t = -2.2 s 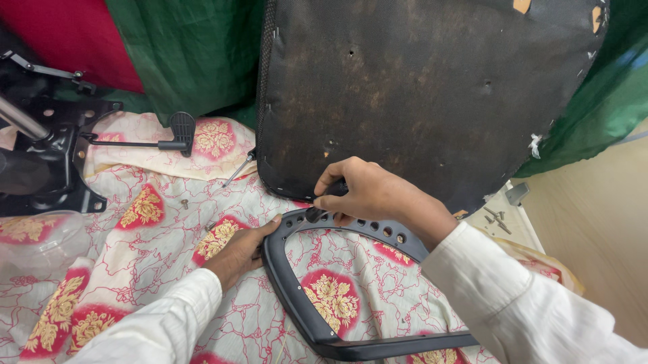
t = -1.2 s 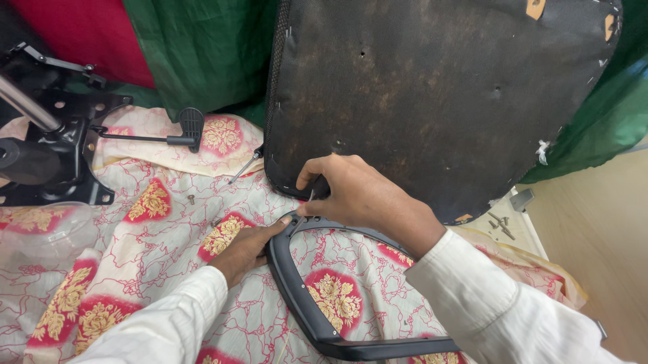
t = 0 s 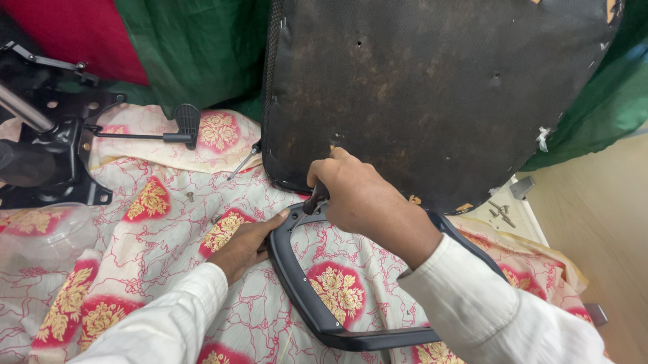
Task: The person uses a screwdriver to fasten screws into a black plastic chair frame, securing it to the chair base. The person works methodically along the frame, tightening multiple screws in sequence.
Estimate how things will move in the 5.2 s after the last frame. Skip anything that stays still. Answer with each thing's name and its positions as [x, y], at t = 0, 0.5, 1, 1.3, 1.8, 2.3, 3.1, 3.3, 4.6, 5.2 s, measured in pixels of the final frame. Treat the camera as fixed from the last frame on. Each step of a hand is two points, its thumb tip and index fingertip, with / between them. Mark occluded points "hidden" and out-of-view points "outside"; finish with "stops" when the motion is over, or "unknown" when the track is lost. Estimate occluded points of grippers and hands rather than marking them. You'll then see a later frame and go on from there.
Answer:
right hand: [338, 209]/[316, 184] [315, 176]/[323, 169] [305, 167]/[336, 179] [309, 180]/[326, 170] [317, 202]/[326, 179] [329, 176]/[340, 180] [305, 199]/[315, 198] [298, 188]/[309, 165] [319, 152]/[346, 165] [326, 179]/[342, 182]

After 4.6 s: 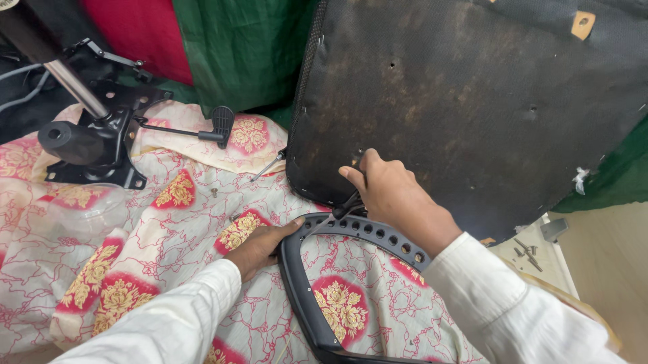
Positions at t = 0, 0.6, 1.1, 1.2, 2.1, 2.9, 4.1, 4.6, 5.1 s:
black-handled screwdriver: [344, 207] [341, 210] [330, 204] [328, 204] [329, 214] [330, 210] [325, 215] [320, 209] [329, 210]
right hand: [339, 165]/[365, 180] [343, 192]/[359, 196] [318, 187]/[333, 174] [315, 177]/[338, 183] [333, 176]/[361, 202] [326, 195]/[349, 190] [327, 193]/[335, 196] [323, 213]/[310, 186] [327, 185]/[332, 185]

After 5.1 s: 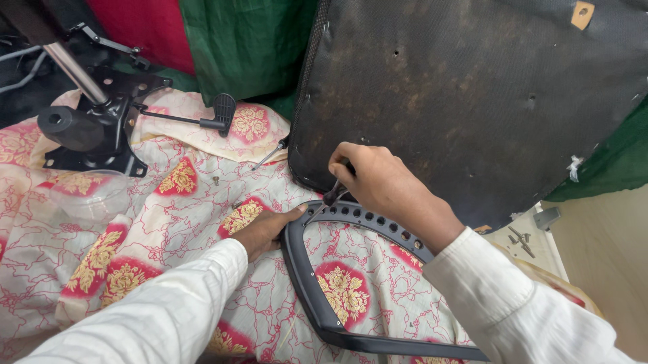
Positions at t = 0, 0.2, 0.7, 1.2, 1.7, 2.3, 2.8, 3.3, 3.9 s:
right hand: [333, 168]/[337, 169] [332, 190]/[326, 173] [321, 171]/[348, 189] [324, 201]/[309, 178] [325, 170]/[337, 182] [324, 202]/[330, 171] [350, 187]/[351, 185] [350, 184]/[377, 167] [337, 192]/[346, 161]

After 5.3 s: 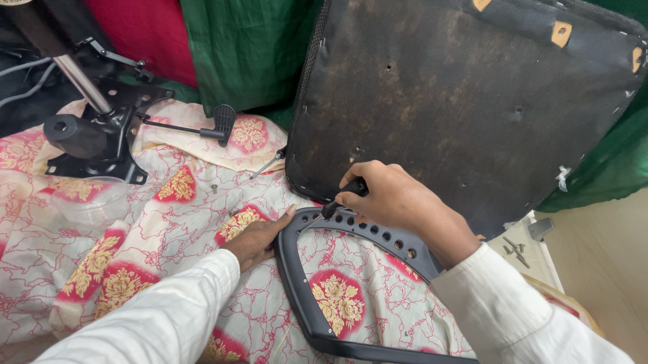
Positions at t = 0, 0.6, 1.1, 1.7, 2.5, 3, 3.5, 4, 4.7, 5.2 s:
right hand: [339, 197]/[346, 191] [350, 203]/[358, 201] [346, 219]/[350, 194] [341, 209]/[334, 183] [348, 195]/[344, 172] [341, 175]/[342, 172] [329, 173]/[346, 182] [339, 211]/[342, 192] [337, 215]/[336, 190] [342, 180]/[350, 171]

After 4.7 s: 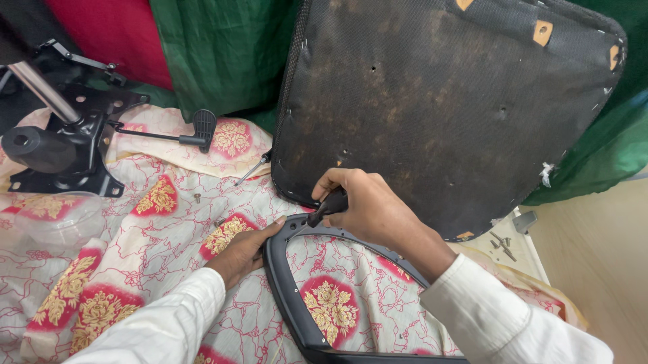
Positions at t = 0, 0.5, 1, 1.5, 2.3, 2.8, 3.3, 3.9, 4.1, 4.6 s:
black-handled screwdriver: [323, 211] [327, 213] [329, 203] [323, 204] [333, 210] [333, 215] [334, 234] [331, 220] [330, 216] [328, 211]
right hand: [327, 223]/[324, 198] [330, 187]/[338, 178] [329, 201]/[335, 174] [327, 190]/[338, 185] [338, 200]/[340, 176] [345, 194]/[348, 196] [340, 212]/[336, 212] [326, 200]/[346, 187] [328, 192]/[337, 190] [323, 186]/[344, 182]

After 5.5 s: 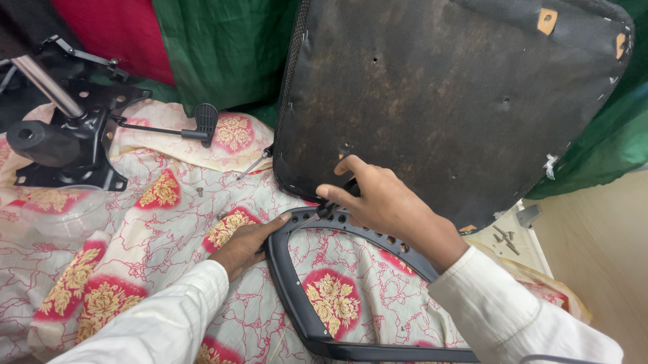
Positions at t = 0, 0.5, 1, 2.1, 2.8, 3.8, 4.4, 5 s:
right hand: [328, 192]/[342, 176] [329, 180]/[335, 183] [337, 190]/[349, 173] [328, 187]/[333, 177] [328, 185]/[332, 178] [322, 200]/[324, 169] [327, 199]/[330, 179] [320, 203]/[323, 171]

